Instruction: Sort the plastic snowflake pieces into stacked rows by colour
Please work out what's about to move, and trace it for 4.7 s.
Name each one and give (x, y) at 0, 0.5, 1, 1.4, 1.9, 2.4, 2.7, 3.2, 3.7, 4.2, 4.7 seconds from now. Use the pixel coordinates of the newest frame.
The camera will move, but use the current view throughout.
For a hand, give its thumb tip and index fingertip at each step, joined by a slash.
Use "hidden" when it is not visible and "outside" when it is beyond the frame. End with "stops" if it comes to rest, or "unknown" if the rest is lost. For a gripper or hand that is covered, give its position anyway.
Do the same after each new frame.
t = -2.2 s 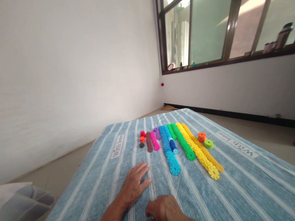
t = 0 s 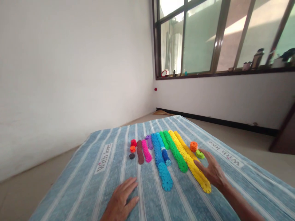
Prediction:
bunch of multicoloured plastic snowflake pieces: (167, 156) (167, 156) (167, 156) (167, 158) (162, 167) (158, 177) (159, 179) (160, 183) (154, 177) (157, 168) (159, 169)
left hand: (137, 198)/(139, 184) (136, 199)/(139, 185) (131, 164)/(129, 157) (151, 151)/(146, 145) (158, 148)/(155, 144) (152, 163)/(151, 150) (136, 208)/(133, 186) (157, 168)/(157, 153) (148, 164)/(150, 152) (142, 140)/(137, 138) (156, 136)/(156, 138)
right hand: (195, 161)/(197, 152) (193, 148)/(195, 144) (191, 149)/(193, 144) (177, 147)/(181, 139) (154, 150)/(154, 146) (165, 159)/(164, 159) (191, 170)/(198, 173) (151, 166)/(152, 163) (149, 172)/(149, 164) (171, 134)/(172, 133) (159, 137)/(160, 136)

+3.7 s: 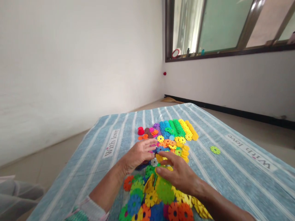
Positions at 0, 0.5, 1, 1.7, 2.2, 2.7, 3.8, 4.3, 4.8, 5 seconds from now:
bunch of multicoloured plastic snowflake pieces: (161, 169) (164, 156) (166, 158) (167, 161) (165, 157) (165, 165) (164, 183) (159, 189) (158, 176) (161, 176)
left hand: (156, 156)/(158, 142) (148, 127)/(143, 125) (165, 124)/(164, 126) (164, 153)/(160, 141) (157, 124)/(154, 123) (162, 120)/(160, 122) (165, 142)/(162, 142) unknown
right hand: (157, 166)/(157, 156) (181, 123)/(182, 121) (167, 126)/(169, 124) (156, 135)/(154, 136) (169, 118)/(170, 119) (159, 120)/(158, 122) (165, 138)/(161, 143) (156, 145)/(155, 142) (152, 142)/(156, 140) (150, 148)/(153, 150)

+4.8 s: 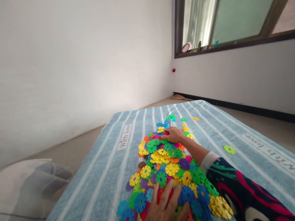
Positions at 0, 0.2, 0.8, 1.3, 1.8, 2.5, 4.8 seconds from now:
bunch of multicoloured plastic snowflake pieces: (167, 169) (170, 169) (167, 174) (168, 169) (163, 177) (161, 172) (162, 171)
left hand: (175, 211)/(188, 206) (172, 178)/(173, 163) (159, 136)/(157, 139) (160, 152)/(154, 144) (148, 165)/(148, 155) (145, 200)/(138, 177) unknown
right hand: (161, 137)/(165, 135) (160, 142)/(162, 145) (182, 170)/(178, 157) (181, 186)/(183, 162) (158, 168)/(155, 146) (161, 175)/(163, 160) (166, 162)/(162, 166)

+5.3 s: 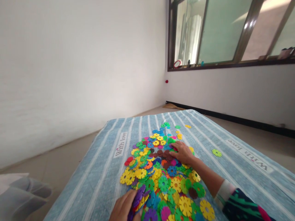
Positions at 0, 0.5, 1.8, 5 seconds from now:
bunch of multicoloured plastic snowflake pieces: (162, 175) (162, 165) (147, 157) (159, 183)
right hand: (170, 153)/(170, 147) (170, 142)/(169, 138) unknown

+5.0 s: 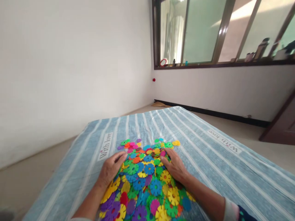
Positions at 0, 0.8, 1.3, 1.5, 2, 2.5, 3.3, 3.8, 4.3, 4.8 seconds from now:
bunch of multicoloured plastic snowflake pieces: (145, 177) (142, 193) (143, 200) stops
left hand: (127, 155)/(127, 154) (122, 156)/(124, 161) (115, 156)/(113, 156) (105, 132)/(104, 131) unknown
right hand: (161, 158)/(161, 151) (165, 191)/(164, 173) (180, 213)/(173, 190) (181, 216)/(174, 191) (175, 214)/(170, 190) (170, 213)/(166, 191) (162, 202)/(160, 185) (155, 189)/(154, 176) (154, 180)/(152, 171) (161, 173)/(159, 171)

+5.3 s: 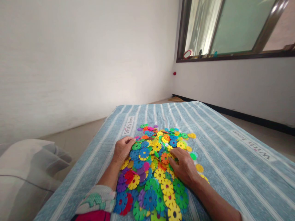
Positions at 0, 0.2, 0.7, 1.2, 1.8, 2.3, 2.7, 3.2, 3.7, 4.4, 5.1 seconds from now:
blue snowflake piece: (144, 152) (144, 152) (144, 152) (144, 152) (144, 152) (146, 154) (149, 156) (163, 154) (170, 150) (167, 171) (166, 177)
right hand: (170, 158)/(169, 157) (170, 158)/(169, 157) (170, 158)/(169, 159) (170, 160)/(170, 162) (163, 161)/(161, 157) (140, 162)/(138, 146) (145, 163)/(142, 156) (162, 158)/(158, 155) (170, 155)/(168, 148) (171, 174)/(161, 172) (171, 180)/(160, 178)

